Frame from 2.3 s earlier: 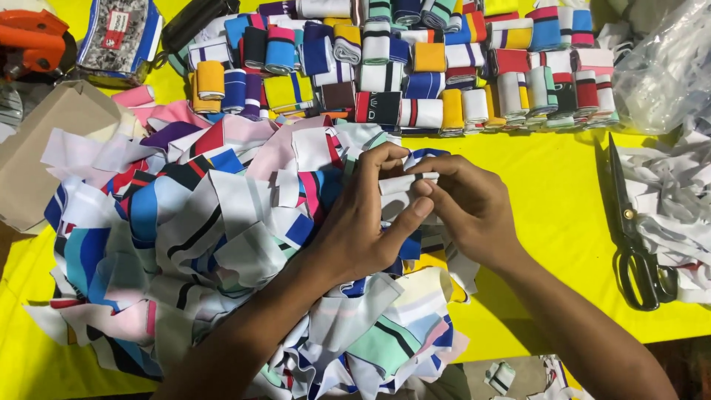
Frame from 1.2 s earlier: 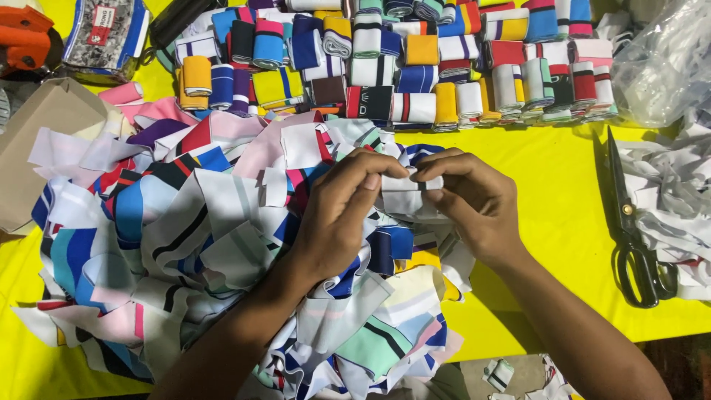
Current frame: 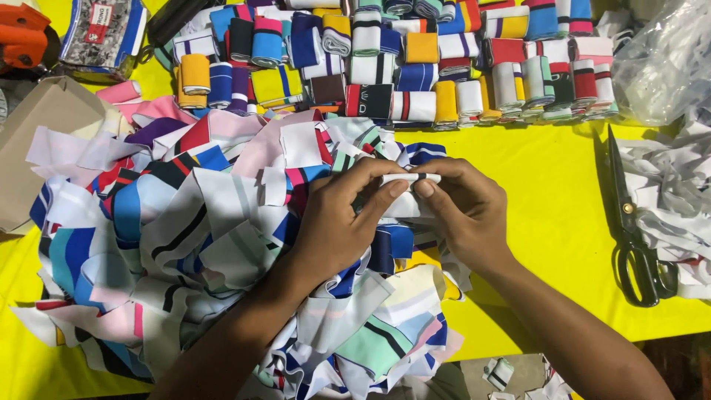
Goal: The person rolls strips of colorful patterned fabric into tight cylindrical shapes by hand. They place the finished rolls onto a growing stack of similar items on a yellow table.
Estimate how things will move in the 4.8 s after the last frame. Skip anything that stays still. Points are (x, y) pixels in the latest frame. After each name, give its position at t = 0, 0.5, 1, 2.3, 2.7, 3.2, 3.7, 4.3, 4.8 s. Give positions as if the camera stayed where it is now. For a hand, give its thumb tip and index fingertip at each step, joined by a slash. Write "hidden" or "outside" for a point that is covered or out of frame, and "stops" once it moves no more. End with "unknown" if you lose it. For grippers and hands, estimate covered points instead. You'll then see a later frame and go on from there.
white fabric strip with black stripe: (410, 180) (411, 181) (410, 181) (408, 188) (408, 179) (411, 181) (419, 175) (452, 143) (408, 174)
left hand: (398, 180)/(406, 173) (399, 185)/(408, 168) (395, 187)/(404, 176) (373, 179)/(410, 179) (397, 185)/(400, 170) (402, 186)/(409, 173) (415, 213)/(410, 200) (403, 207)/(402, 168) (392, 176)/(394, 165)
right hand: (423, 183)/(415, 164) (422, 187)/(419, 166) (434, 189)/(423, 161) (441, 187)/(426, 175) (426, 186)/(427, 154) (426, 184)/(419, 165) (433, 176)/(435, 162) (473, 137)/(480, 121) (422, 182)/(415, 161)

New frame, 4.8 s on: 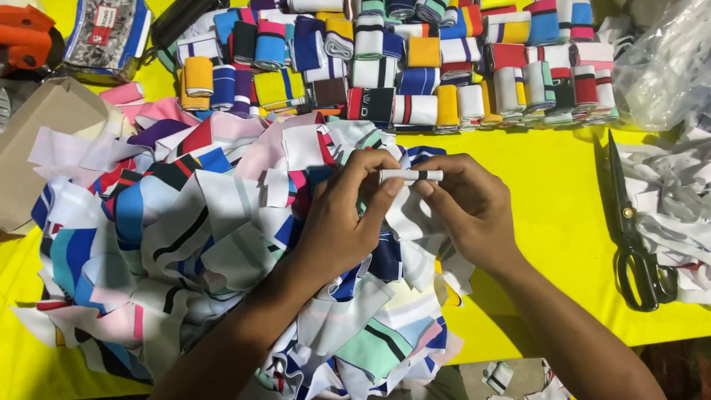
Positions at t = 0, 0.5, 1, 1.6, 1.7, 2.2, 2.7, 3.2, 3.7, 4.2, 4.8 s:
left hand: (394, 180)/(397, 168) (400, 188)/(401, 178) (387, 191)/(394, 168) (394, 182)/(401, 173) (397, 183)/(402, 172) (396, 189)/(396, 168) (394, 192)/(404, 179) (400, 199)/(400, 166) (401, 191)/(410, 181) (400, 195)/(408, 177) (393, 189)/(399, 177)
right hand: (424, 186)/(417, 165) (427, 187)/(419, 163) (427, 185)/(420, 169) (425, 189)/(416, 166) (427, 186)/(419, 166) (421, 193)/(410, 173) (431, 187)/(426, 165) (429, 195)/(424, 179) (424, 194)/(415, 168) stops

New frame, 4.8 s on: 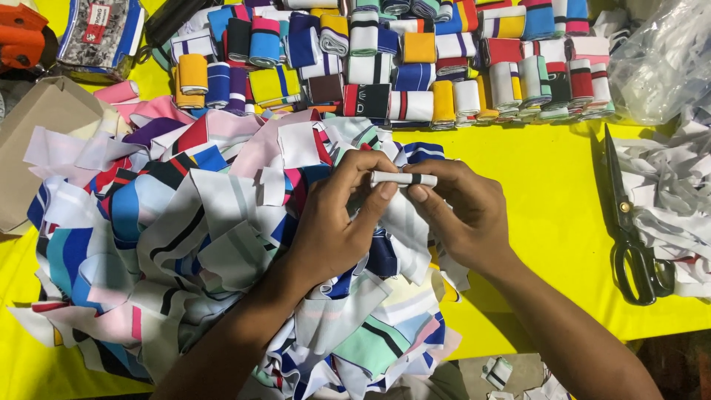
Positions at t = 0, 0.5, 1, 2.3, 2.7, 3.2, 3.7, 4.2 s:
left hand: (388, 184)/(394, 172) (375, 196)/(387, 161) (387, 181)/(389, 171) (377, 188)/(395, 170) (387, 184)/(391, 172) (406, 209)/(398, 160) (396, 188)/(401, 172) (387, 192)/(395, 160)
right hand: (416, 187)/(407, 163) (426, 192)/(419, 170) (418, 184)/(406, 163) (421, 195)/(415, 171) (435, 196)/(414, 157) (411, 196)/(404, 177) (419, 188)/(413, 164) (427, 189)/(416, 171)

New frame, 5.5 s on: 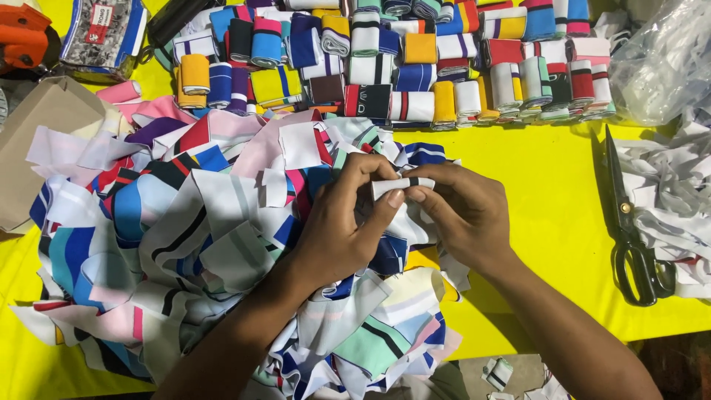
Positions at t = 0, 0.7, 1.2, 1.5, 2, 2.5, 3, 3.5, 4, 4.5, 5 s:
left hand: (396, 195)/(392, 178) (370, 175)/(385, 152) (409, 203)/(395, 165) (404, 199)/(392, 161) (394, 188)/(397, 175) (374, 185)/(400, 180) (397, 190)/(401, 176) (398, 188)/(403, 175) (398, 191)/(404, 170) (368, 177)/(396, 161) (394, 188)/(396, 172)
right hand: (417, 189)/(407, 168) (437, 184)/(430, 161) (417, 191)/(407, 166) (422, 187)/(414, 162) (421, 189)/(415, 165) (423, 192)/(416, 167) (418, 190)/(412, 157) (417, 193)/(409, 169) (422, 189)/(416, 163) (427, 188)/(422, 168) (419, 186)/(409, 163)

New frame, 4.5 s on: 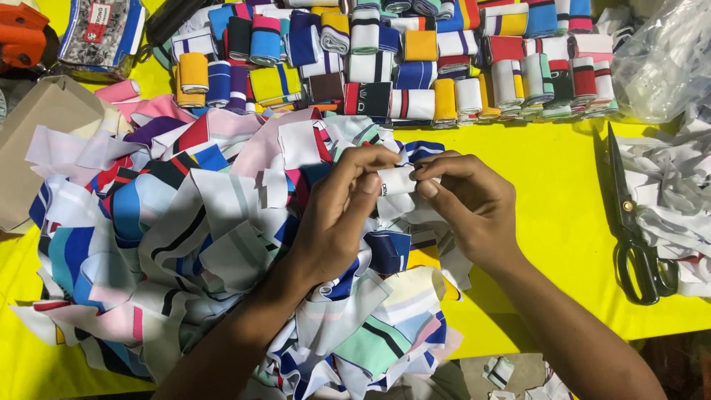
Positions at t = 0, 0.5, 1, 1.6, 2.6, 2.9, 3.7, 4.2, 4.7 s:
left hand: (367, 176)/(395, 160) (394, 187)/(395, 171) (390, 180)/(395, 164) (392, 188)/(397, 170) (394, 189)/(406, 169) (396, 207)/(397, 157) (399, 192)/(403, 175) (390, 189)/(403, 174) (392, 189)/(398, 163)
right hand: (427, 186)/(422, 166) (419, 185)/(409, 162) (424, 182)/(410, 156) (426, 186)/(416, 166) (424, 189)/(418, 167) (435, 191)/(424, 172) (418, 189)/(411, 166) (420, 191)/(412, 168) (428, 190)/(425, 166)

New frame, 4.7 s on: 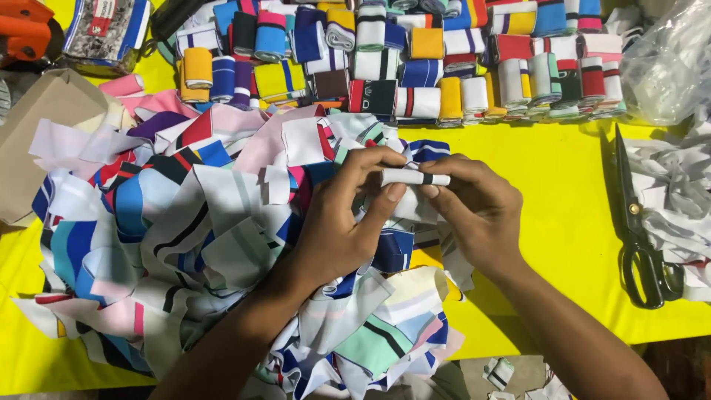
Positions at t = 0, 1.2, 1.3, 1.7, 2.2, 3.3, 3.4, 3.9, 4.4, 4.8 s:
white fabric strip with black stripe: (416, 179) (412, 178) (413, 178) (416, 182) (417, 188) (410, 181) (408, 183) (403, 190) (415, 180) (409, 168)
left hand: (396, 188)/(402, 161) (403, 187)/(402, 165) (404, 188)/(405, 170) (407, 196)/(412, 176) (415, 209)/(416, 172) (402, 191)/(406, 167) (404, 192)/(406, 160) (409, 205)/(395, 157) (403, 201)/(405, 173) (393, 181)/(400, 158)
right hand: (432, 190)/(429, 165) (427, 187)/(418, 162) (427, 187)/(421, 162) (424, 190)/(417, 166) (432, 190)/(425, 168) (420, 190)/(416, 167) (418, 192)/(411, 168) (415, 198)/(410, 178) (424, 188)/(418, 167) (422, 179)/(417, 154)

